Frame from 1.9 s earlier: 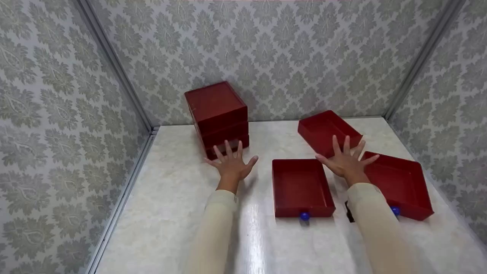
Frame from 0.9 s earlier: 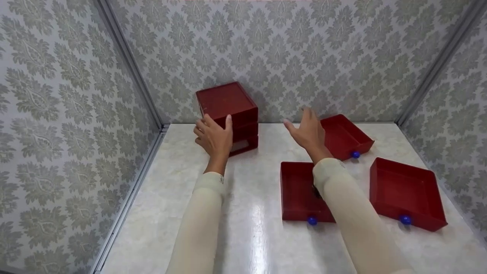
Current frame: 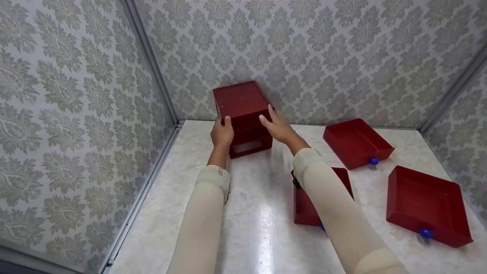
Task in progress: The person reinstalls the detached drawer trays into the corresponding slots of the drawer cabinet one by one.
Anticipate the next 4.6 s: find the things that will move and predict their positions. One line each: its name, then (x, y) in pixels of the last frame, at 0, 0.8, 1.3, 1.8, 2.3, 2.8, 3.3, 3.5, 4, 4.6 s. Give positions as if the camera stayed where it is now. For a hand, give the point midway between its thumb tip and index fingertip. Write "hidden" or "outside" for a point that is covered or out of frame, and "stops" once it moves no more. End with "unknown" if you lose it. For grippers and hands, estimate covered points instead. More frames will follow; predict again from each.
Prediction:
red drawer cabinet: (244, 117) (253, 121) (267, 122) (276, 122) stops
red drawer tray with blue knob: (310, 202) (310, 202) (310, 202) (310, 202) (310, 202) (310, 202) (310, 202) (315, 193) stops
left hand: (222, 116) (224, 115) (239, 117) (249, 117) stops
right hand: (261, 109) (265, 118) (283, 117) (293, 116) (288, 129) (289, 197) (307, 217) stops

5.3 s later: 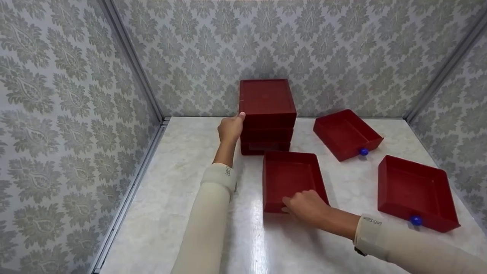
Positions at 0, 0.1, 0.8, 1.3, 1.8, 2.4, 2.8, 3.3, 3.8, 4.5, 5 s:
red drawer tray with blue knob: (294, 182) (289, 182) (265, 179) (264, 175) (265, 172) (265, 171) (267, 168) (266, 166) (266, 167) (266, 167) (267, 163)
right hand: (281, 208) (277, 208) (256, 204) (256, 199) (255, 195) (254, 193) (255, 189) (255, 185) (252, 194) (261, 206) (263, 194)

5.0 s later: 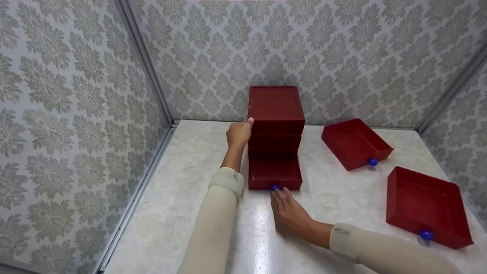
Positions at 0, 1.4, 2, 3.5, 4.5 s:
red drawer tray with blue knob: (275, 169) (273, 161) (273, 156) stops
right hand: (269, 200) (267, 180) (267, 174) (344, 152) (357, 165)

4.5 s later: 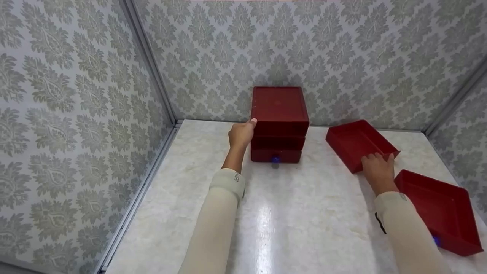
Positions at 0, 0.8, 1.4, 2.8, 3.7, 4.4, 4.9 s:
red drawer tray with blue knob: (361, 145) (362, 146) (358, 147) (328, 175) (286, 191) (279, 181) (280, 170)
right hand: (362, 167) (360, 169) (349, 168) (310, 194) (270, 215) (262, 202) (261, 188)

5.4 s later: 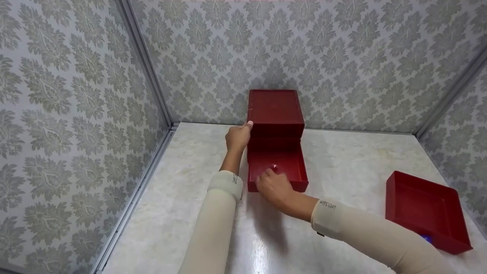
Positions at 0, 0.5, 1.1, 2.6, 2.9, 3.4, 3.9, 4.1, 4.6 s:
red drawer tray with blue knob: (276, 164) (276, 163) (275, 158) (275, 158) (273, 158) (275, 151) (274, 146) stops
right hand: (260, 182) (261, 178) (255, 170) (266, 190) (264, 186) (263, 174) (269, 168) (270, 163) (270, 162)

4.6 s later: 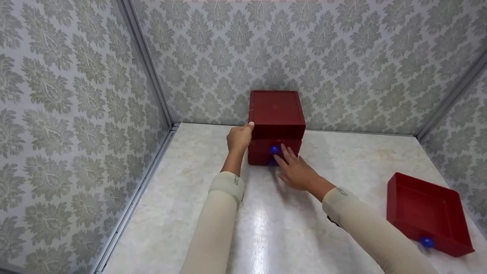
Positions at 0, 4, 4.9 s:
red drawer tray with blue knob: (428, 213) (398, 200) (330, 192)
right hand: (271, 163) (374, 223) (314, 220)

